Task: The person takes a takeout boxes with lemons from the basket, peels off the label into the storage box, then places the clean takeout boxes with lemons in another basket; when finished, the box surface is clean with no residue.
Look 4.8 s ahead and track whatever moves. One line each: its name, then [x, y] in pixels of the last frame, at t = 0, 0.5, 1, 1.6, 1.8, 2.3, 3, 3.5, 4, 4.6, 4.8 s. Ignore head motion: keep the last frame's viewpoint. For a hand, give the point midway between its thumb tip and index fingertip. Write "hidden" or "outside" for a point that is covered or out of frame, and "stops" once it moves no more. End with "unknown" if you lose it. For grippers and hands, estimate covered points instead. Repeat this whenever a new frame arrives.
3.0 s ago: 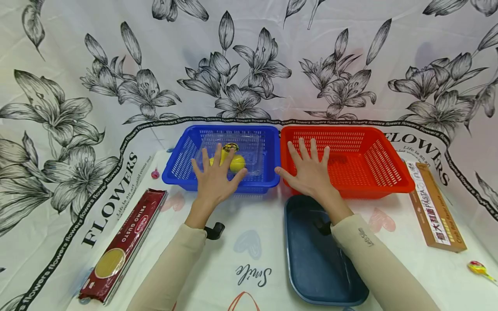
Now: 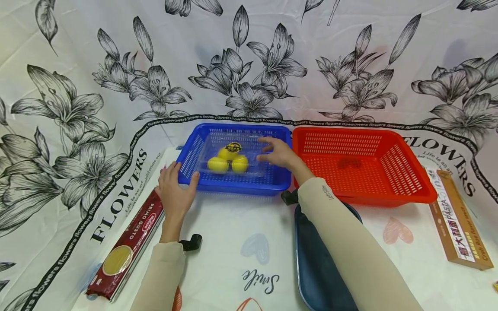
clear plastic takeout box with lemons: [233, 155] [229, 154] [229, 154] [228, 155] [229, 154] [229, 154] [228, 154] [230, 155] [233, 150] [238, 143] [242, 143]
round black and gold label sticker: [233, 147] [229, 147] [229, 146] [229, 147] [229, 147] [229, 147] [229, 148] [229, 148] [233, 143] [237, 136] [241, 136]

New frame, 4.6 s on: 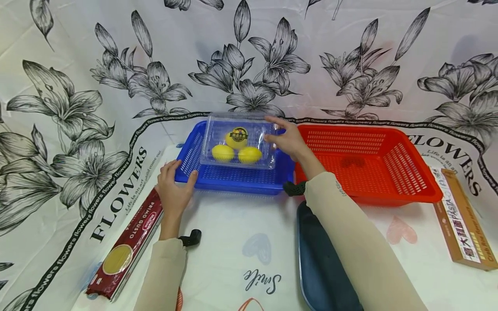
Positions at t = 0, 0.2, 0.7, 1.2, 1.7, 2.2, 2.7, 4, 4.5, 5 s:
clear plastic takeout box with lemons: [239, 142] [243, 142] [252, 142] [257, 144] [262, 150] [261, 164] [257, 184] [254, 228] [251, 231] [247, 233]
round black and gold label sticker: [238, 134] [242, 135] [253, 137] [258, 139] [264, 145] [264, 158] [258, 181] [253, 225] [250, 223] [247, 224]
right hand: [259, 128] [264, 127] [276, 129] [284, 131] [293, 136] [295, 149] [289, 171] [280, 216] [276, 218] [274, 218]

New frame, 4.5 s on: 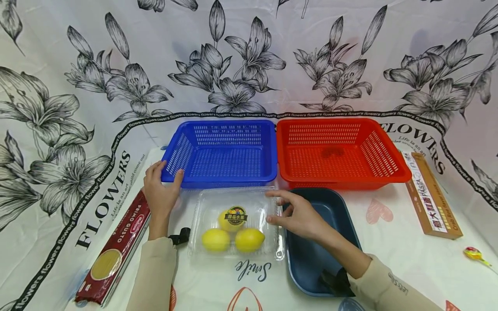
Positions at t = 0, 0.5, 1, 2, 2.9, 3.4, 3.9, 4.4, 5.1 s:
round black and gold label sticker: [236, 216] [233, 217] [234, 216] [234, 217] [234, 217] [234, 217] [233, 217] [233, 216] [246, 211]
left hand: [166, 166] [166, 166] [166, 165] [209, 190] [217, 214] stops
right hand: [261, 209] [259, 210] [258, 208] [266, 191] [240, 204] [228, 213] [227, 217] [228, 220] [239, 208]

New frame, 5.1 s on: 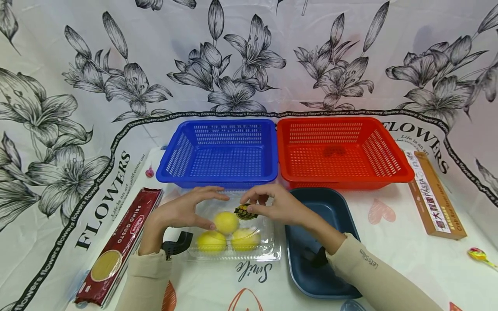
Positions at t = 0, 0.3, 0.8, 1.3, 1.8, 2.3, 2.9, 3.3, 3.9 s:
round black and gold label sticker: [246, 212] [264, 208] [289, 205] [299, 209] [302, 214] stops
right hand: [239, 208] [258, 204] [284, 200] [294, 205] [296, 209] [298, 213] [299, 212] [300, 207] [328, 187]

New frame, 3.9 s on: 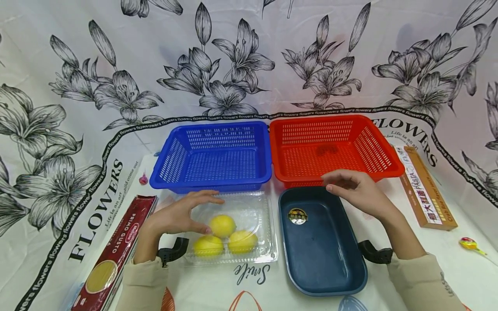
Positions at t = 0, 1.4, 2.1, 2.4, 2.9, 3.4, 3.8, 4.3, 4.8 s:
left hand: [212, 218] [209, 217] [203, 214] [199, 211] [195, 211] [197, 209] [199, 209] [196, 211] [196, 212]
right hand: [321, 185] [378, 160] [382, 156] stops

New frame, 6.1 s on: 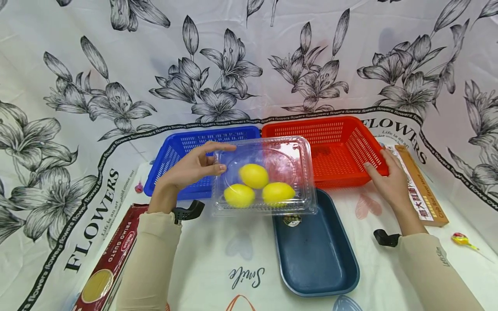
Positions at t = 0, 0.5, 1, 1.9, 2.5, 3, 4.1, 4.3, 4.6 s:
clear plastic takeout box with lemons: [263, 176] [281, 154] [295, 145] [312, 141] [313, 143] [315, 144] [314, 145] [318, 148] [318, 152]
left hand: [224, 160] [242, 139] [261, 127] [285, 123] [289, 126] [290, 129] [288, 132] stops

